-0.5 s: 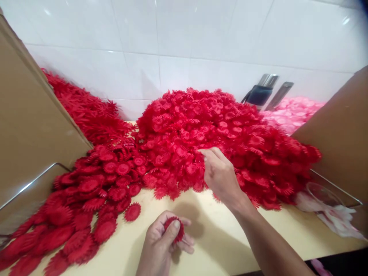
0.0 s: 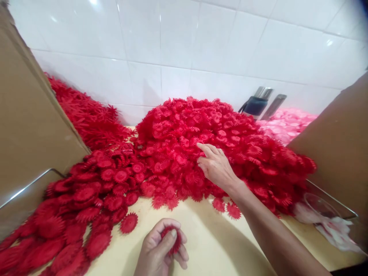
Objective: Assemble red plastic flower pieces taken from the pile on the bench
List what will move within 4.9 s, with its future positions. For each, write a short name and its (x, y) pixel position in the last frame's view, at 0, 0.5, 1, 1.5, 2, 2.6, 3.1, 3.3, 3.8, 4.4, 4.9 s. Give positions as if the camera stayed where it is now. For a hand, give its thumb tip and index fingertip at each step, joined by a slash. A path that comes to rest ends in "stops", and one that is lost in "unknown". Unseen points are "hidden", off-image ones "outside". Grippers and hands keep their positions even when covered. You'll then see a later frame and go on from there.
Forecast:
stack of red plastic flower pieces: (171, 238) (174, 229) (183, 224) (184, 226) (187, 221) (185, 218) (184, 216) (187, 220) (195, 233) (196, 245) (185, 246)
thin red spiky flower piece: hidden hidden (189, 205) (192, 212) (204, 215) outside hidden hidden hidden hidden hidden
left hand: (180, 226)/(179, 229) (182, 213)/(182, 209) (187, 204)/(188, 213) (192, 218)/(195, 226) (197, 210)/(199, 220) (194, 170)/(196, 163) (190, 209)/(189, 201) (189, 212)/(188, 207) (204, 229)/(200, 223) (204, 222)/(196, 241) (193, 234)/(190, 238)
right hand: (203, 162)/(200, 165) (206, 155)/(204, 158) (199, 198)/(194, 192) (200, 215)/(192, 214) (217, 209)/(210, 210) outside outside outside outside (209, 258)/(212, 238) (211, 190)/(205, 196)

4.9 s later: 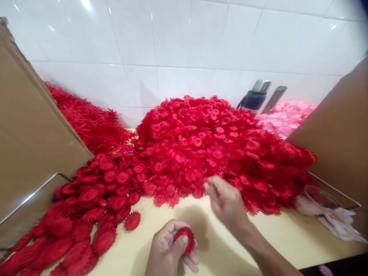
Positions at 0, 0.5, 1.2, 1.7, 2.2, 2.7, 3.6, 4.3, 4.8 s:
stack of red plastic flower pieces: (185, 240) (188, 219) (181, 225) (174, 221) (177, 222) (171, 216) (175, 228) (170, 222) (176, 226)
left hand: (192, 229)/(190, 232) (183, 212)/(191, 210) (179, 217)/(185, 214) (172, 214)/(173, 213) (183, 222)/(185, 208) (174, 214)/(176, 209) (176, 228)/(179, 211) (169, 220)/(173, 210) (176, 223)/(181, 211)
right hand: (208, 187)/(202, 193) (182, 223)/(182, 217) (183, 221)/(183, 223) (217, 148)/(213, 147) (179, 216)/(177, 222) (176, 218)/(173, 224) (180, 222)/(177, 226) (197, 167)/(193, 166) (179, 215)/(177, 225)

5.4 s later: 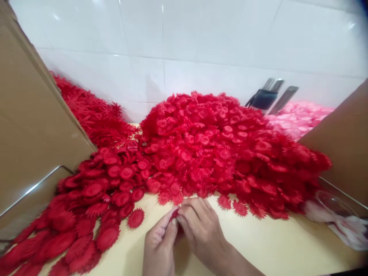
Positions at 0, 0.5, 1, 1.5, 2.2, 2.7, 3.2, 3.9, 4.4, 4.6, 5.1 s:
stack of red plastic flower pieces: (175, 215) (177, 217) (182, 223) (175, 219) (176, 225) (172, 221) (170, 225) (171, 222) (170, 226) (170, 231) (170, 231)
left hand: (179, 216)/(180, 204) (178, 213)/(179, 206) (181, 217)/(186, 208) (174, 216)/(176, 209) (177, 221)/(180, 213) (170, 220)/(173, 211) (174, 221)/(176, 213) (169, 221)/(173, 211) (172, 225)/(175, 219) (171, 228)/(173, 225) (172, 232)/(176, 220)
right hand: (183, 214)/(179, 217) (223, 148)/(220, 145) (181, 215)/(182, 222) (199, 182)/(190, 182) (178, 217)/(179, 229) (174, 205)/(170, 195) (173, 212)/(169, 220) (171, 222)/(168, 216) (178, 213)/(174, 222) (191, 193)/(179, 188) (171, 228)/(171, 232)

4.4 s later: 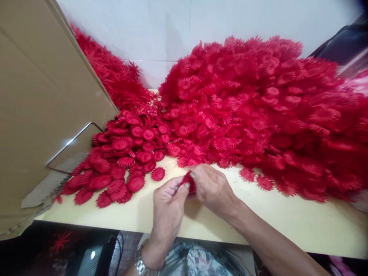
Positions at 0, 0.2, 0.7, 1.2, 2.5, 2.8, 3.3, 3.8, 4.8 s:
stack of red plastic flower pieces: (189, 183) (188, 187) (189, 187) (188, 188) (187, 190) (191, 190) (190, 191) (186, 187) (188, 188)
left hand: (190, 183)/(194, 179) (190, 185)/(192, 184) (192, 188)/(195, 179) (188, 190)/(194, 188) (190, 188)/(191, 187) (193, 191)/(197, 184) (190, 192)/(195, 187) (187, 184)/(188, 183) (189, 190)/(188, 186)
right hand: (197, 174)/(192, 181) (212, 158)/(200, 152) (190, 185)/(190, 188) (202, 179)/(190, 179) (214, 159)/(201, 146) (191, 190)/(191, 191) (200, 186)/(189, 188) (210, 159)/(199, 147) (215, 156)/(200, 145)

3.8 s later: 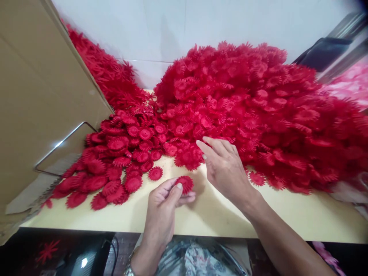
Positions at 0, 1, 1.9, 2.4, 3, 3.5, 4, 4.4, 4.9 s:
stack of red plastic flower pieces: (184, 185) (187, 186) (189, 200) (188, 186) (183, 192) (188, 192) (183, 192) (186, 195) (187, 190)
left hand: (185, 182)/(186, 181) (188, 187)/(186, 184) (189, 183)/(184, 202) (183, 183)/(186, 195) (185, 184)/(183, 194) (182, 188)/(187, 202) (187, 188)/(187, 192) (185, 184)/(182, 198) (183, 188)/(186, 197)
right hand: (206, 157)/(196, 145) (211, 154)/(197, 144) (189, 201)/(195, 200) (198, 178)/(201, 186) (207, 161)/(199, 161) (192, 186)/(195, 195) (203, 144)/(200, 145) (195, 186)/(195, 192) (195, 169)/(198, 178)

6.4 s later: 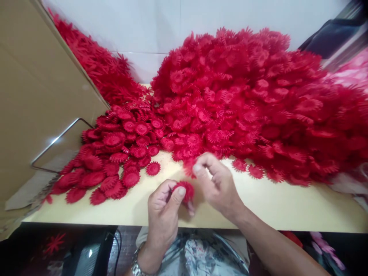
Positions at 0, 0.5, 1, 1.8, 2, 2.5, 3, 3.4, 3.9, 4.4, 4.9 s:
stack of red plastic flower pieces: (183, 192) (180, 188) (192, 185) (187, 181) (188, 188) (193, 183) (186, 184) (190, 174) (193, 183) (202, 187) (210, 189)
left hand: (185, 187)/(187, 196) (182, 179)/(178, 194) (187, 182)/(190, 198) (187, 176)/(186, 185) (187, 174)/(186, 190) (194, 182)/(194, 194) (185, 176)/(189, 183) (193, 171)/(192, 174) (195, 172)/(191, 187) (199, 182)/(204, 189) (210, 188)/(207, 190)
right hand: (200, 162)/(199, 170) (205, 154)/(199, 153) (196, 179)/(199, 190) (208, 156)/(202, 157) (201, 174)/(199, 181) (201, 178)/(203, 189) (232, 111)/(227, 120) (220, 117)/(216, 119) (202, 177)/(202, 182) (206, 186)/(205, 178) (214, 186)/(215, 192)

